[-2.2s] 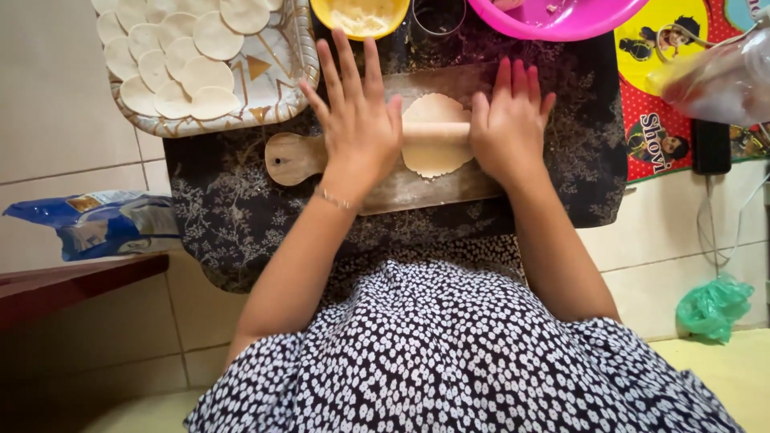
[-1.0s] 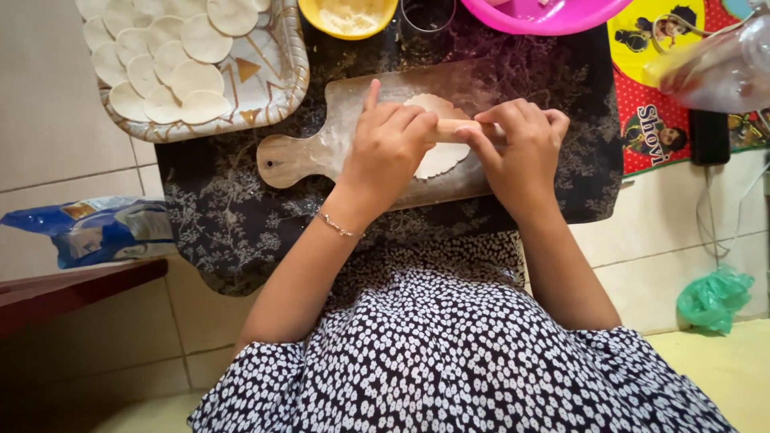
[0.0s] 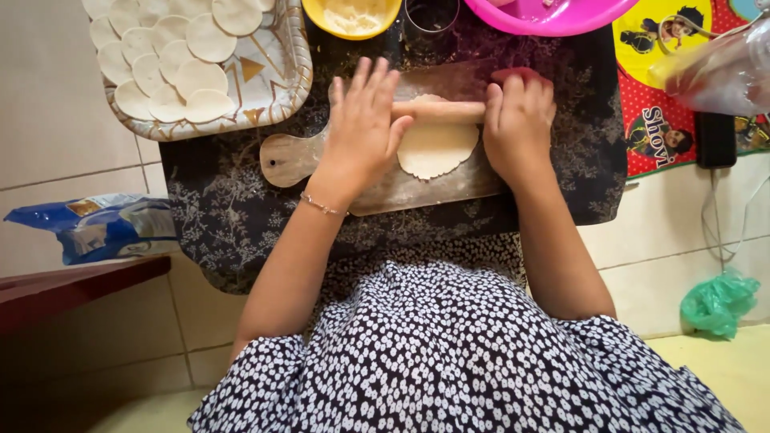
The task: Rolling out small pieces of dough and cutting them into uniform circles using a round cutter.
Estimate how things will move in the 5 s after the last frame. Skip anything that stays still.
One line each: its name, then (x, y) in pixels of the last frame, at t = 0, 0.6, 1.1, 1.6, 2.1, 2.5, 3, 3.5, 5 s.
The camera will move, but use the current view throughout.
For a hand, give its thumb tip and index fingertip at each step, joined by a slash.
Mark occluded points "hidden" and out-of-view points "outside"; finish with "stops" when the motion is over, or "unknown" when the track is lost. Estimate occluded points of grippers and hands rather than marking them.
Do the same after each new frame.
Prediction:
wooden rolling pin: (443, 112) (441, 105) (442, 118) (417, 120) (536, 105) (545, 110) stops
piece of pale dough: (436, 137) (436, 138) (434, 135) (435, 138) (438, 140) (441, 141) (437, 147) (435, 147) (405, 105)
left hand: (410, 113)/(394, 69) (409, 96)/(386, 53) (405, 128)/(386, 76) (368, 106)/(369, 112) (430, 113)/(430, 81) (435, 115)/(433, 102) (429, 98)/(432, 91) (425, 106)/(426, 103) (390, 109)/(381, 123)
right hand: (491, 92)/(496, 79) (494, 77)/(527, 45) (493, 104)/(524, 70) (451, 133)/(460, 102) (532, 127)/(556, 109) (535, 130)/(561, 120) (461, 114)/(464, 87) (442, 119)/(438, 100) (423, 99)/(435, 114)

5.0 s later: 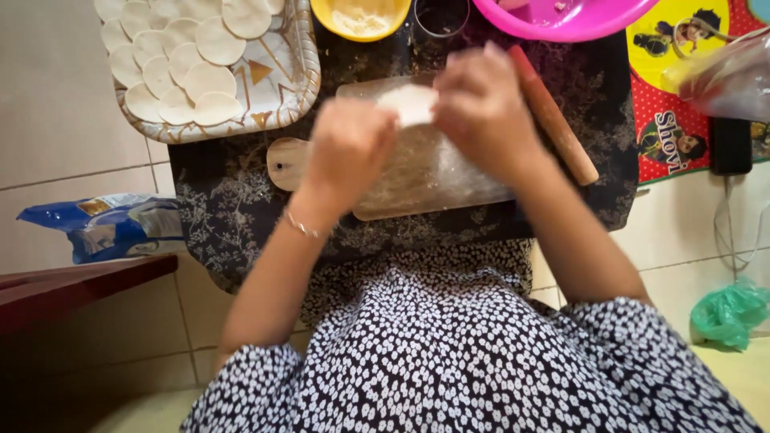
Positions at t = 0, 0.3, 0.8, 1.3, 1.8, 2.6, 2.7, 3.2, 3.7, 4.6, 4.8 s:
piece of pale dough: (410, 106) (399, 130) (398, 137) stops
round metal cutter: hidden hidden (438, 18) (415, 125) (413, 125) (409, 133) (408, 133) (408, 132) (415, 125) (511, 80) (511, 77)
left hand: (395, 110)/(386, 124) (406, 188)/(400, 145) (444, 192)/(417, 118) (373, 150)/(373, 112) (382, 156)/(382, 118) (422, 182)/(371, 115) (421, 182)/(371, 115) (421, 181)/(373, 114) (422, 179)/(373, 114) (425, 140)/(421, 108) (428, 146)/(420, 107)
right hand: (429, 100)/(441, 115) (446, 148)/(457, 134) (443, 51)/(447, 44) (434, 158)/(434, 144) (408, 132)/(418, 91) (394, 140)/(392, 133) (396, 141)/(394, 137) (391, 131)/(396, 128) (385, 134)/(391, 93) (486, 114)/(508, 89) (490, 112)/(510, 79)

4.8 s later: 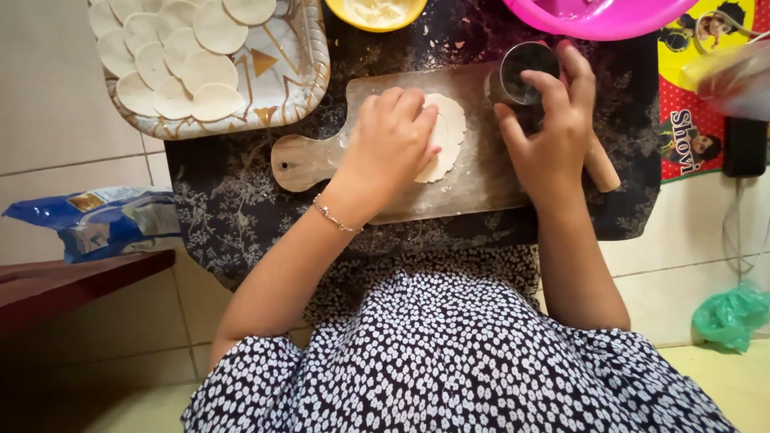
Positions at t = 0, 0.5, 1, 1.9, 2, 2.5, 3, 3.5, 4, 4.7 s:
piece of pale dough: (430, 137) (428, 139) (417, 139) (413, 163) (408, 170) (400, 181) (405, 184) (407, 184) (387, 172) (408, 174)
round dough disc: hidden (416, 144) (416, 144) (416, 144) (416, 144) (416, 144) (416, 144) (412, 147) (414, 146) (376, 130)
left hand: (435, 144)/(429, 104) (396, 122)/(391, 110) (392, 120)/(392, 106) (391, 122)/(409, 90) (394, 132)/(411, 97) (383, 164)/(388, 166) (397, 193)/(397, 168) (401, 157)/(395, 135) (373, 148)/(364, 127) (394, 144)/(369, 76)
right hand: (501, 111)/(524, 78) (457, 143)/(461, 98) (445, 133)/(448, 91) (435, 144)/(438, 135) (432, 151)/(430, 148) (418, 189)/(418, 189) (414, 204)/(412, 189) (413, 157)/(423, 112) (412, 167)/(424, 117) (408, 131)/(413, 112)

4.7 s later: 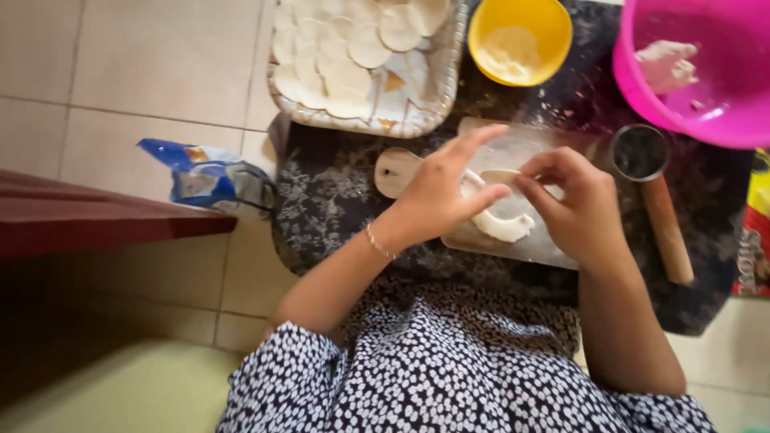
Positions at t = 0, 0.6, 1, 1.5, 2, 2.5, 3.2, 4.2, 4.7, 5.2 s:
piece of pale dough: (491, 223) (491, 223) (491, 223) (491, 223) (474, 234) (487, 209) (495, 151) (507, 153) (519, 169) (532, 181)
round metal cutter: (635, 154) (635, 154) (635, 154) (635, 154) (635, 154) (635, 154) (630, 149) (589, 88) stops
round dough disc: (500, 178) (431, 55) (425, 20) (427, 23) (424, 32) stops
left hand: (506, 193)/(504, 130) (429, 56)/(437, 52) (425, 7)/(433, 8) (430, 16)/(423, 12) (461, 185)/(460, 158) (475, 184)/(476, 162) (493, 136)/(486, 119) (503, 135)/(520, 121) (552, 174)/(542, 137) (560, 196)/(594, 148)
right hand: (515, 185)/(526, 170) (560, 162)/(562, 152) (559, 176)/(558, 167) (558, 179)/(558, 171) (510, 230)/(515, 202) (523, 221)/(529, 197) (606, 171)/(631, 147) (523, 179)/(546, 145) (603, 138)/(547, 129) (564, 160)/(537, 146)

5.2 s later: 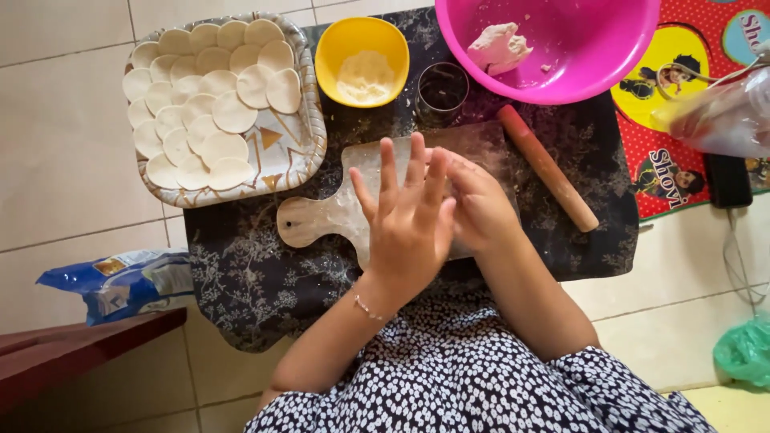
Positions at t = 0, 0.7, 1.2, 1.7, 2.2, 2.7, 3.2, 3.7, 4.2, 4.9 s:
piece of pale dough: (439, 178) (461, 187) (449, 169) (467, 152) (474, 158) (453, 164) (465, 160) (477, 156) (485, 162) (477, 160)
left hand: (450, 192)/(444, 151) (382, 187)/(378, 153) (388, 178)/(388, 156) (347, 167)/(353, 148) (340, 164)/(349, 149) (341, 165)/(350, 149) (341, 165)/(350, 150) (341, 166)/(350, 151) (344, 167)/(352, 152) (336, 166)/(344, 151)
right hand: (449, 156)/(424, 151) (456, 157)/(436, 153) (470, 131)/(443, 141) (477, 131)/(451, 125) (509, 114)/(479, 161) (450, 157)/(438, 153) (517, 138)/(487, 193) (493, 134)/(465, 146) (474, 142)/(465, 160) (488, 145)/(464, 153)

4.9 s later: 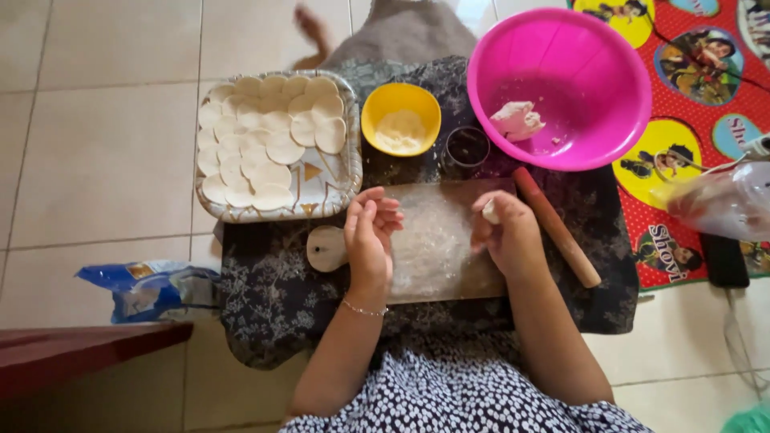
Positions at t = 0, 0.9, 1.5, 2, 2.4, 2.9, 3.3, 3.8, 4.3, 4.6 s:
piece of pale dough: (491, 210) (508, 203) (509, 204) (510, 206) (506, 205) (509, 206) (512, 207) (520, 213) (493, 206) (512, 221)
right hand: (502, 197)/(479, 202) (529, 184)/(502, 191) (538, 181)/(520, 219) (528, 179)/(502, 205) (534, 179)/(505, 203) (512, 187)/(500, 213) (533, 179)/(515, 219) (543, 179)/(516, 216) (504, 194)/(483, 192) (540, 180)/(510, 226)

